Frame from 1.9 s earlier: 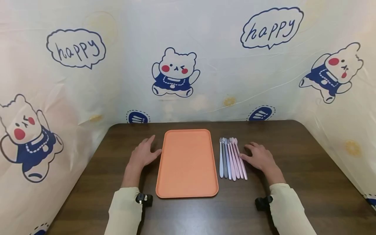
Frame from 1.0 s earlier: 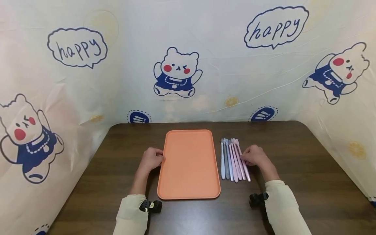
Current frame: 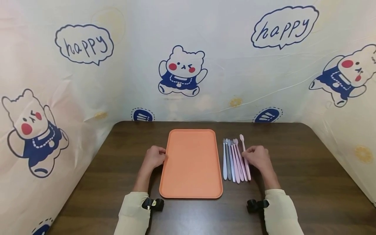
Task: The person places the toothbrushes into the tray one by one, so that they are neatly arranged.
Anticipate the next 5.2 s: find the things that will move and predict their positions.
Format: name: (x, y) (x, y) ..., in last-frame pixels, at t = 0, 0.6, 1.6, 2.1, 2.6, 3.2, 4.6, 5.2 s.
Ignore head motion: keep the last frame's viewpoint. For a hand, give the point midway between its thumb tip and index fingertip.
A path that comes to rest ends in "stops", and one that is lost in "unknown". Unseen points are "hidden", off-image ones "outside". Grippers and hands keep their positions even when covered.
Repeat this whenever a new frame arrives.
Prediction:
slim pink toothbrush: (246, 157) (234, 155) (221, 156) (215, 157) (208, 156) (198, 156) (181, 159) (176, 160)
right hand: (240, 154) (229, 152) (215, 153) (210, 153) (203, 152) (193, 152) (175, 156) (170, 157)

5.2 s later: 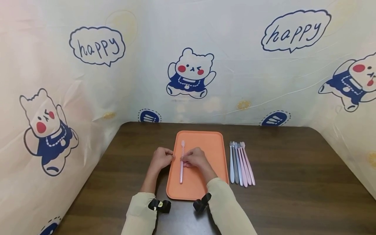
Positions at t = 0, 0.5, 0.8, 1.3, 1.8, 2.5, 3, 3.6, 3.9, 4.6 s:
right hand: (176, 160) (176, 160) (177, 159) (189, 155) (201, 154) (213, 155) (233, 154) (246, 160) (246, 166) (245, 168)

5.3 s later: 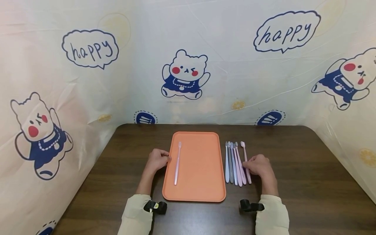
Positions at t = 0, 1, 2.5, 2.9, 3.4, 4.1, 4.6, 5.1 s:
slim pink toothbrush: (246, 163) (242, 156) (224, 153) (220, 153) (217, 154) (209, 155) (206, 156) (202, 158)
right hand: (241, 167) (237, 160) (219, 156) (215, 157) (212, 158) (205, 159) (201, 159) (197, 161)

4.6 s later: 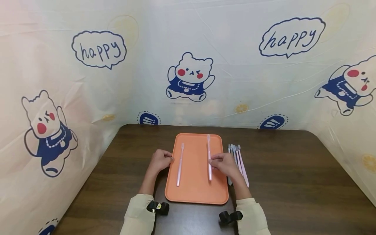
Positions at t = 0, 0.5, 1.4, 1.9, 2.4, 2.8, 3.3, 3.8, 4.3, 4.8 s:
slim pink toothbrush: (209, 158) (205, 159) (196, 161) (192, 163) (190, 164) stops
right hand: (205, 161) (200, 162) (191, 165) (186, 167) (184, 168) (183, 168) (182, 168) (182, 168) (188, 165) (196, 161)

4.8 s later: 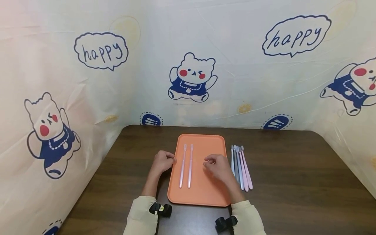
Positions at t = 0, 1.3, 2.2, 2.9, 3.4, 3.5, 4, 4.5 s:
right hand: (199, 163) (221, 159) (238, 161) (243, 171) stops

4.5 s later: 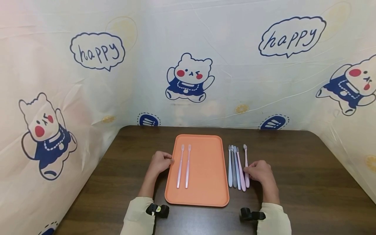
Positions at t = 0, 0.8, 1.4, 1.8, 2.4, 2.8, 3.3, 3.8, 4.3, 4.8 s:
pink toothbrush with gray bristles: (246, 166) (245, 162) (239, 158) (234, 158) (225, 158) (218, 158) (214, 159) (210, 159) (208, 159) (203, 161)
right hand: (242, 172) (241, 168) (234, 163) (229, 162) (220, 162) (214, 161) (209, 162) (206, 163) (203, 163) (198, 164)

